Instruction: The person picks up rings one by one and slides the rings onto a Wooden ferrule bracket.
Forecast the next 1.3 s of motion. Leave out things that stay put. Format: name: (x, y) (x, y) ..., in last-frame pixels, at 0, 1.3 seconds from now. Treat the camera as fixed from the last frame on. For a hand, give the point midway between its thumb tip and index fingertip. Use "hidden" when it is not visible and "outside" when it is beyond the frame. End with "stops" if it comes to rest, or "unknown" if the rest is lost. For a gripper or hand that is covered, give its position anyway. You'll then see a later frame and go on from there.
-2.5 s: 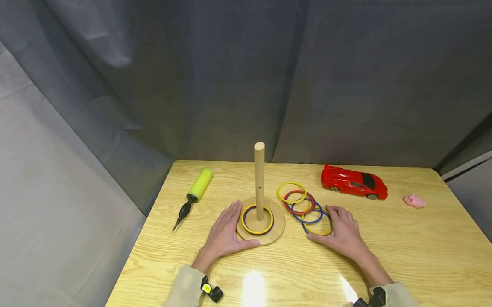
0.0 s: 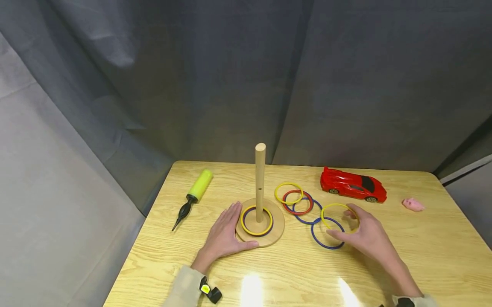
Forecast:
yellow plastic ring: (340, 218) (316, 155)
right hand: (341, 215) (316, 158)

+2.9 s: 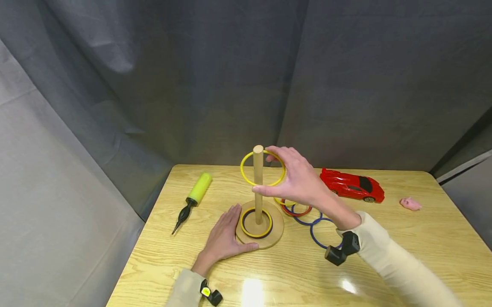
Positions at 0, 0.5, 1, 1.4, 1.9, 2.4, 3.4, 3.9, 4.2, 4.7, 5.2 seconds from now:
yellow plastic ring: (263, 169) (261, 189) (262, 202) (259, 216) (256, 221) stops
right hand: (266, 170) (264, 188) (265, 200) (263, 214) (260, 219) (262, 219) (325, 224) (332, 228) stops

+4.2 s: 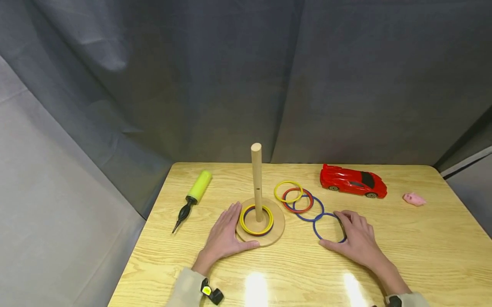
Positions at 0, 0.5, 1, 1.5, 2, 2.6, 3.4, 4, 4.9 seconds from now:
blue plastic ring: (330, 229) (330, 230) (330, 230) (331, 233) (325, 234) (326, 239) (324, 234) (313, 198) (289, 157)
right hand: (333, 224) (332, 227) (331, 227) (334, 230) (329, 231) (328, 235) (326, 231) (316, 199) (292, 156)

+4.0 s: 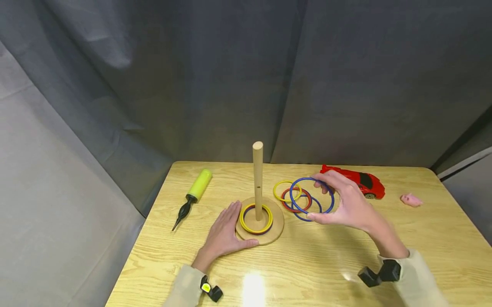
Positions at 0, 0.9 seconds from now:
blue plastic ring: (312, 196) (289, 155)
right hand: (315, 198) (292, 155)

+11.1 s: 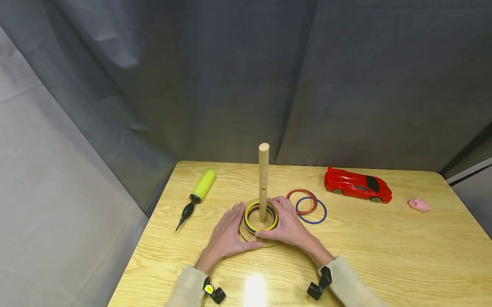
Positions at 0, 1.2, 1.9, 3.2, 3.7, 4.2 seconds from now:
red plastic ring: (301, 201) (301, 201) (301, 201) (303, 196) (302, 189) (300, 171)
right hand: (266, 216) (289, 202) (308, 198) (308, 196) (307, 189) (304, 172)

